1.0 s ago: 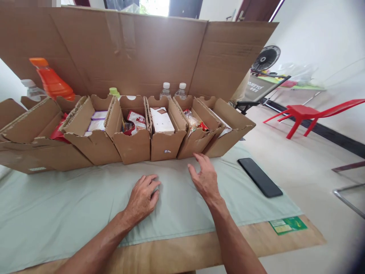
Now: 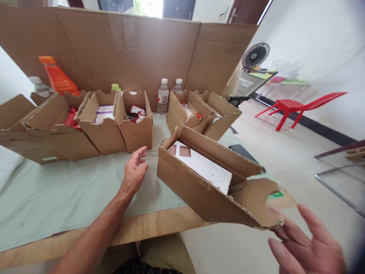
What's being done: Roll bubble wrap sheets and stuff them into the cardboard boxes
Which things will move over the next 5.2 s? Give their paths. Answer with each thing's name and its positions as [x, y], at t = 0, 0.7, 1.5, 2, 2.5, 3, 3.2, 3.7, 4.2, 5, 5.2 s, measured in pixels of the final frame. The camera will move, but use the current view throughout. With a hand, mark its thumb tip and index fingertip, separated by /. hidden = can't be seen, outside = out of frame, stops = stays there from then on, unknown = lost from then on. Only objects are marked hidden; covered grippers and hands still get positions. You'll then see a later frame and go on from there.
cardboard box with a white carton: [208, 177] [142, 157] [143, 144] [137, 147] stops
bubble wrap sheet: [9, 164] [9, 164] [9, 164] outside outside [81, 211] [123, 210] [137, 202] [141, 198] [130, 209] [133, 213]
left hand: [146, 165]/[147, 148] [116, 193]/[103, 175] [108, 185]/[102, 167] outside outside [121, 202]/[115, 211] [147, 212]/[148, 209] [125, 218]/[131, 211] [123, 218]/[130, 214] [107, 218]/[115, 196] [98, 233]/[105, 228]
right hand: [260, 231]/[277, 206] [170, 181]/[171, 165] [163, 174]/[166, 166] [165, 173]/[169, 164] unknown

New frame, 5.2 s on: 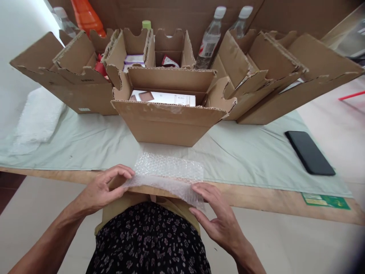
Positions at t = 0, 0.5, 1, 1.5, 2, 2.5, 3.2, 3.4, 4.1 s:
bubble wrap sheet: [167, 177] [170, 176] [175, 185] [169, 183] [169, 182] [163, 187] [162, 168] [163, 167] [162, 163]
left hand: [126, 181]/[131, 179] [132, 172]/[135, 177] [133, 199]/[134, 207] [139, 182]/[136, 176] [149, 157]/[153, 158] [159, 207]/[170, 183] [155, 181]/[160, 176] [157, 185]/[161, 176] [153, 175]/[155, 164]
right hand: [194, 204]/[192, 188] [215, 183]/[207, 182] [220, 213]/[215, 211] [196, 178]/[203, 166] [187, 208]/[191, 186] [181, 225]/[173, 215] [178, 199]/[173, 184] [179, 190]/[171, 186] [175, 180]/[170, 176]

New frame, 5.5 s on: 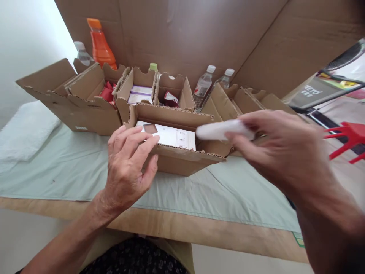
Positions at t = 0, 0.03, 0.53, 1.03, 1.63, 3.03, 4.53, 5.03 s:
cardboard box with a white carton: [174, 142] [174, 142] [174, 142] [174, 142] [174, 142] [162, 162] [240, 173] [230, 158]
bubble wrap sheet: [222, 130] [218, 135] [212, 132] [205, 145] [199, 144] [204, 173] hidden hidden
left hand: [152, 152]/[160, 137] [151, 153]/[159, 139] [152, 154]/[160, 140] [153, 154]/[159, 140] [152, 157]/[160, 144] [124, 198]/[114, 171] [188, 160]/[196, 133] [185, 164]/[185, 136]
right hand: [228, 131]/[225, 131] [228, 131]/[225, 131] [220, 126]/[222, 127] [205, 135]/[209, 141] [202, 141]/[200, 142] [192, 189]/[190, 177] [220, 209]/[237, 201] [205, 194]/[250, 193]

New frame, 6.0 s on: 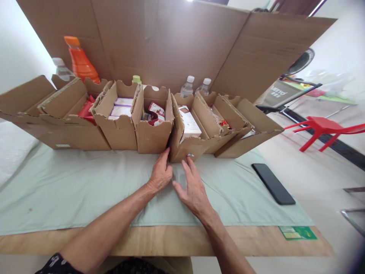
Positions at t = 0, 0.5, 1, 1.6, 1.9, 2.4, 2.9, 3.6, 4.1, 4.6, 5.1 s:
cardboard box with a white carton: [191, 129] [188, 122] [186, 121] [187, 114] stops
cardboard box with a dark red item: [153, 121] [153, 121] [153, 121] [153, 121] [154, 119] [157, 142] [210, 184] [191, 153] [184, 152] stops
bubble wrap sheet: [13, 152] [13, 152] [13, 152] [13, 152] [13, 152] [13, 152] [13, 152] [13, 152] outside [68, 199] [136, 191]
left hand: [169, 167]/[170, 147] [171, 167]/[171, 148] [171, 167]/[172, 148] [173, 167]/[173, 147] [170, 165]/[176, 155] [137, 200]/[147, 195] [141, 202]/[133, 173] [140, 194]/[137, 169] outside [73, 196]/[75, 204] [118, 213]/[124, 206]
right hand: [176, 180]/[180, 160] [188, 161]/[184, 153] [193, 136]/[188, 138] [184, 131]/[179, 122] [156, 132]/[152, 129] [170, 156]/[164, 162] [256, 227]/[253, 197] [197, 182]/[198, 175] unknown

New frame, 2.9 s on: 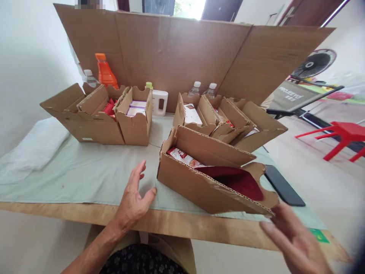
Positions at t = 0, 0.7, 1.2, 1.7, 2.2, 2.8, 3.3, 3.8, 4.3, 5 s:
cardboard box with a dark red item: [212, 174] [196, 147] [189, 145] stops
bubble wrap sheet: [37, 148] [37, 148] [40, 144] [91, 182] [145, 183] [165, 191] [165, 192] [164, 193] [166, 195] [167, 199]
left hand: [151, 185]/[145, 161] [150, 181]/[147, 160] [41, 162]/[40, 160] [99, 174]/[100, 180] [132, 194]/[136, 188] [146, 205]/[152, 200] [150, 202]/[155, 192] [150, 205]/[155, 193] [144, 199]/[150, 190] [133, 199]/[141, 189]
right hand: [254, 213]/[253, 189] [202, 175]/[202, 170] unknown

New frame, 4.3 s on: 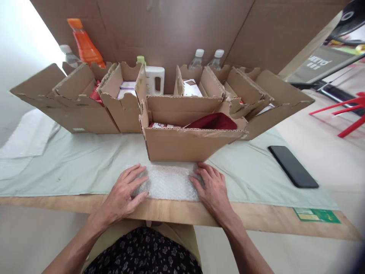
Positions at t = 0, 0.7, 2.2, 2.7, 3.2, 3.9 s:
bubble wrap sheet: [168, 183] [168, 172] [71, 196] [94, 182] [99, 178] [96, 181]
left hand: [143, 190]/[149, 180] [131, 190]/[140, 179] [100, 209]/[116, 196] [103, 199]/[106, 197] [108, 193]/[107, 192] [109, 189]/[112, 182]
right hand: [193, 175]/[194, 173] [204, 187]/[199, 179] [134, 222]/[121, 197] [130, 195]/[125, 185] [127, 204]/[122, 201] [128, 197]/[123, 193]

